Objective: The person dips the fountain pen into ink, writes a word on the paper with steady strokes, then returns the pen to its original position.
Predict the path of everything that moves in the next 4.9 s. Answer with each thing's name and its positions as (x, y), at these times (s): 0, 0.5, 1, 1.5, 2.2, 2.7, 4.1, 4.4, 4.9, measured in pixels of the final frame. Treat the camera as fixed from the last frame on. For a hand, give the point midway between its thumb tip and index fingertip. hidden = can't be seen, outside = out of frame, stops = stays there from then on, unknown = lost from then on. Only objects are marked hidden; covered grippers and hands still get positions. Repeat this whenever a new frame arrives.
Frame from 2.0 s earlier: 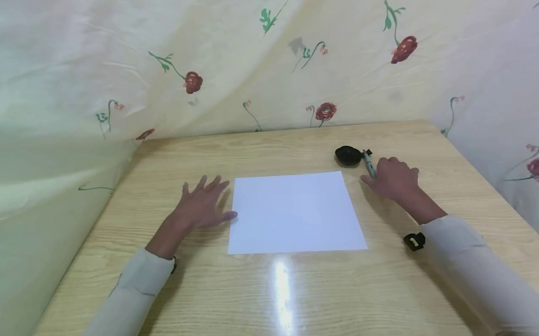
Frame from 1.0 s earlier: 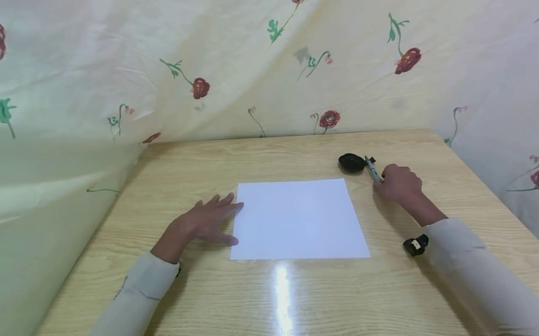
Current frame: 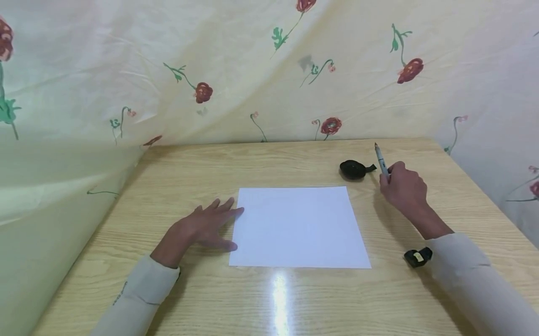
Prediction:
gray-green fountain pen: (383, 165) (389, 155) (383, 151) (385, 151) (385, 154) (385, 155) (384, 161) stops
right hand: (398, 176) (400, 161) (395, 155) (398, 150) (393, 151) (394, 151) (385, 153) (381, 157) (384, 160)

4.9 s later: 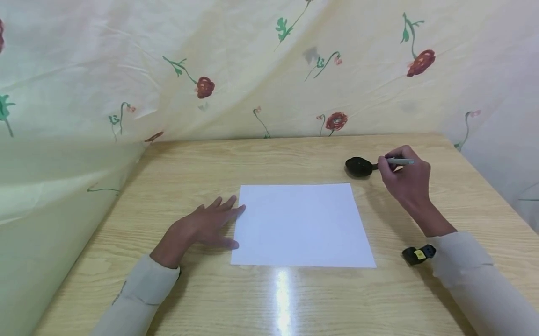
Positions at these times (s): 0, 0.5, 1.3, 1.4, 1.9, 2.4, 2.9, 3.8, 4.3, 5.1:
gray-green fountain pen: (395, 161) (398, 160) (381, 162) (379, 162) (375, 159) (373, 158) (376, 155) (363, 153) (343, 159) (315, 171)
right hand: (394, 158) (390, 156) (379, 161) (377, 161) (372, 163) (370, 163) (374, 155) (358, 151) (337, 158) (310, 172)

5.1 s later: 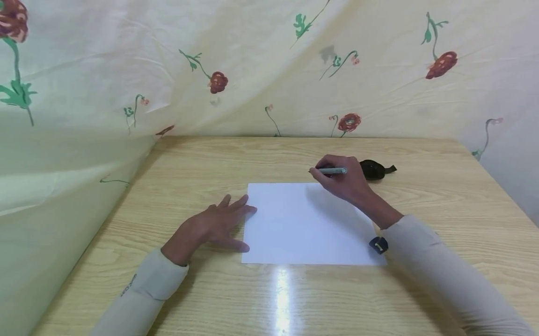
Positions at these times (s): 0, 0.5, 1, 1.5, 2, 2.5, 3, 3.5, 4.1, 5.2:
gray-green fountain pen: (328, 171) (307, 178) (292, 179) (285, 183) (282, 185) (283, 185) (284, 186) (286, 186) (289, 186) (299, 185)
right hand: (323, 172) (301, 180) (287, 184) (282, 191) (279, 195) (280, 195) (281, 195) (283, 195) (286, 195) (296, 194)

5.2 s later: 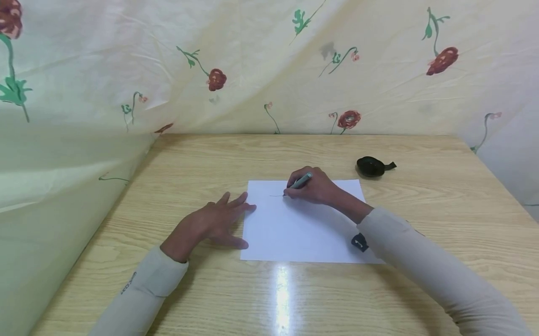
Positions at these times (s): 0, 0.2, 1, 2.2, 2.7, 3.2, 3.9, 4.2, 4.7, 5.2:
gray-green fountain pen: (299, 183) (302, 183) (311, 182) (331, 181) (349, 184) (356, 185) (357, 185) (357, 185) (351, 179) (328, 175)
right hand: (296, 192) (298, 193) (307, 192) (327, 191) (344, 194) (351, 194) (352, 194) (352, 194) (343, 186) (322, 179)

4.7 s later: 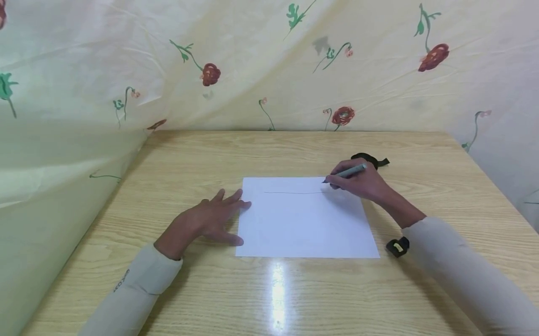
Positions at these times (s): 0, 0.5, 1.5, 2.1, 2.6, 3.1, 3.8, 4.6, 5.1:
gray-green fountain pen: (345, 174) (323, 170) (314, 167) (312, 169) (311, 173) (309, 175) (305, 182) (301, 188) (300, 192)
right hand: (337, 181) (316, 174) (309, 172) (308, 174) (307, 177) (306, 179) (304, 187) (301, 192) (299, 196)

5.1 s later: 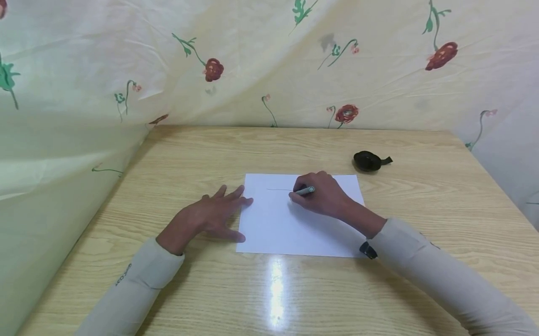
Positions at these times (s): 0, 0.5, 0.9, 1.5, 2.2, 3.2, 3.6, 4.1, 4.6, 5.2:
gray-green fountain pen: (302, 192) (298, 200) (292, 207) (281, 219) (273, 227) (313, 188) (313, 181) stops
right hand: (302, 196) (298, 204) (291, 212) (280, 224) (273, 231) (307, 192) stops

